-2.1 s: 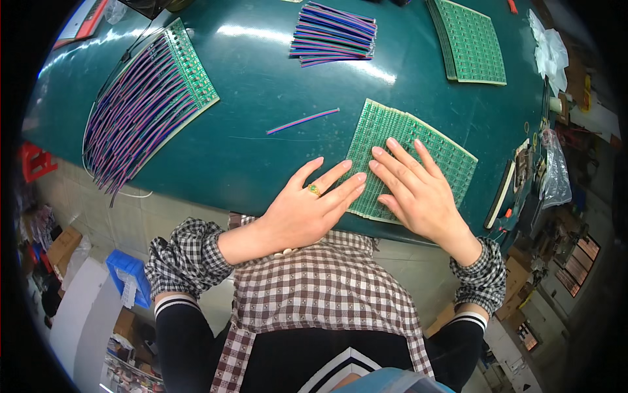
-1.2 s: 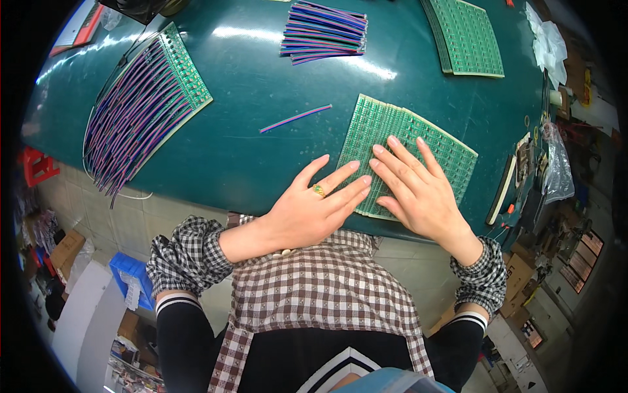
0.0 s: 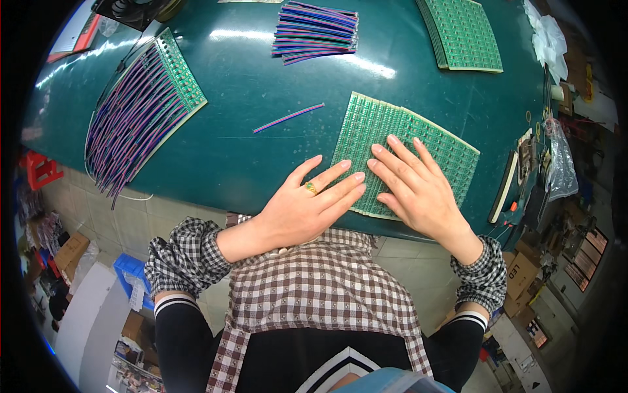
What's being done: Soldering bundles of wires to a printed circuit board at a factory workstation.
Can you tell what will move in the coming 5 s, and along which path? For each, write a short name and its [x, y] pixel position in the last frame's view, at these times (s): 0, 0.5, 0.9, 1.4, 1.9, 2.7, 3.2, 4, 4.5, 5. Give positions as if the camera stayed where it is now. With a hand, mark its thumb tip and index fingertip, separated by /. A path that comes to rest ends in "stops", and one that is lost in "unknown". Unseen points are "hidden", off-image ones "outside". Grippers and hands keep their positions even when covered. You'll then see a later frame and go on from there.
fanned stack of green circuit board panels: [405, 159] [404, 159] [370, 114] [364, 115] [383, 128] [411, 149] [421, 161] [416, 165] stops
left hand: [332, 207]/[359, 189] [333, 209]/[358, 188] [356, 180]/[364, 167] [355, 179]/[360, 158] [344, 150]/[352, 134] [352, 202]/[365, 169] [369, 214]/[381, 181] [362, 219]/[378, 188] [360, 217]/[378, 189] unknown
right hand: [381, 200]/[374, 163] [387, 196]/[380, 162] [384, 136]/[370, 116] [374, 153]/[356, 141] [378, 121]/[366, 107] [383, 170]/[380, 142] [395, 186]/[395, 158] [392, 191]/[392, 163] [395, 192]/[390, 161] [394, 198]/[390, 164]

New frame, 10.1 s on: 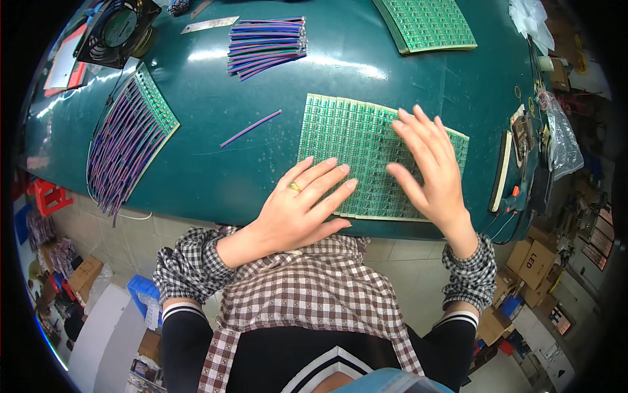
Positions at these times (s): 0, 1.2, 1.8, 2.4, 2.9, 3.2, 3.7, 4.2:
fanned stack of green circuit board panels: [383, 160] [386, 161] [386, 160] [387, 160] [387, 161] [388, 163] [387, 166] [393, 168]
left hand: [341, 224]/[353, 185] [338, 221]/[345, 173] [334, 219]/[345, 169] [327, 217]/[335, 165] [330, 225]/[349, 167] [349, 225]/[375, 171] [347, 222]/[371, 170] [259, 144]/[255, 120]
right hand: [388, 168]/[392, 124] [359, 107]/[369, 104] [360, 105]/[369, 103] [361, 106]/[371, 103] [405, 95]/[405, 91] [397, 116]/[398, 110] [396, 117]/[397, 110] [529, 182]/[532, 179]

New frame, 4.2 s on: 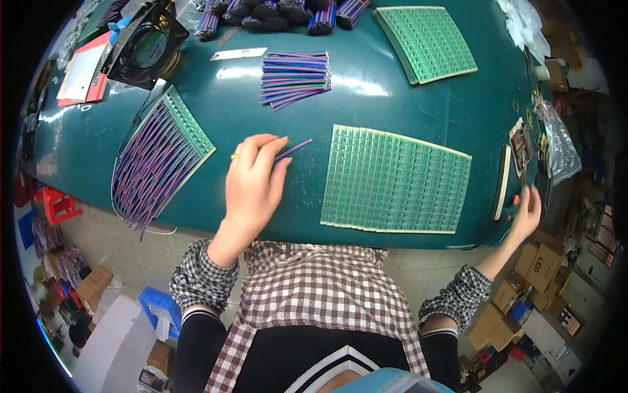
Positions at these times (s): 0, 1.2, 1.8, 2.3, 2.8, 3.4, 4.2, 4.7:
single multicolored ribbon wire: [286, 153] [212, 143] [280, 142] [259, 128] [255, 128] [241, 137] [248, 141] [258, 135]
teal soldering gun with orange trigger: [526, 189] [547, 329] [505, 272] [524, 267] [539, 262] [528, 209] [547, 248] [549, 249]
left hand: [286, 164]/[284, 143] [208, 149]/[211, 141] [274, 146]/[278, 139] [262, 129]/[258, 121] [252, 128]/[247, 128] [245, 135]/[236, 141] [246, 136]/[238, 143] [254, 131]/[246, 138]
right hand: [526, 188]/[530, 185] [550, 326]/[552, 315] [513, 279]/[503, 264] unknown

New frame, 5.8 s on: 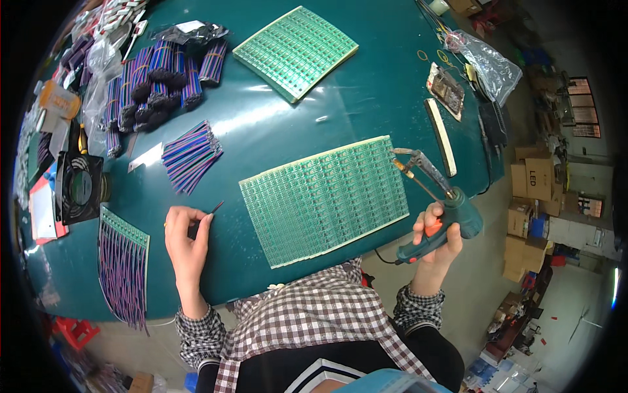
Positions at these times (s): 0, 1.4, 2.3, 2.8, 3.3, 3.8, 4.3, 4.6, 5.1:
teal soldering gun with orange trigger: [456, 211] [419, 223] [391, 243] [389, 243] [385, 244] [383, 243] [382, 243] [383, 241] [388, 229]
left hand: [206, 218]/[198, 220] [215, 221]/[205, 211] [285, 217]/[294, 209] [288, 212]/[294, 207] [288, 208]/[294, 205] [288, 205]/[294, 206] [287, 204]/[292, 207] [288, 205]/[293, 205] [296, 211]/[301, 203]
right hand: [458, 228]/[433, 205] [421, 239]/[394, 221] [383, 268]/[366, 238] [376, 268]/[362, 239] [369, 269]/[359, 242] [367, 267]/[358, 242] [365, 266]/[358, 242] [369, 262]/[359, 240] [393, 249]/[371, 236]

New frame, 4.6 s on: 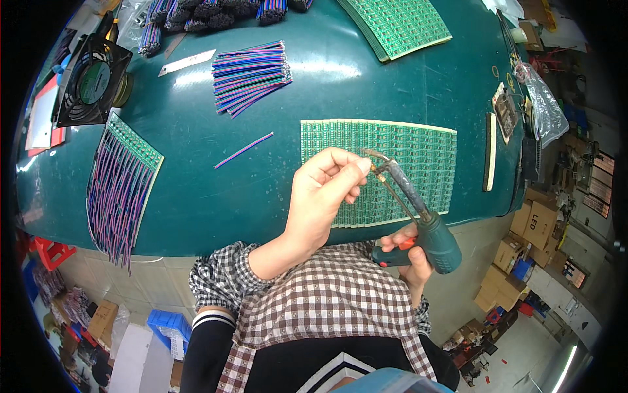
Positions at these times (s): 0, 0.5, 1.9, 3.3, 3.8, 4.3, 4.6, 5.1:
teal soldering gun with orange trigger: [433, 234] [440, 223] [434, 216] [423, 211] [423, 211] [431, 207] [448, 215] [457, 219]
left hand: [362, 164]/[365, 167] [372, 174]/[375, 167] [371, 177]/[379, 173] [358, 172]/[364, 177] [358, 172]/[365, 176] [361, 176]/[363, 190] [371, 187]/[369, 194] [386, 208]/[379, 204]
right hand: [415, 252]/[406, 227] [440, 244]/[419, 225] [445, 231]/[417, 223] [434, 221]/[407, 220] [434, 221]/[408, 220] [445, 219]/[420, 221] [460, 231]/[440, 232] [465, 241]/[446, 235]

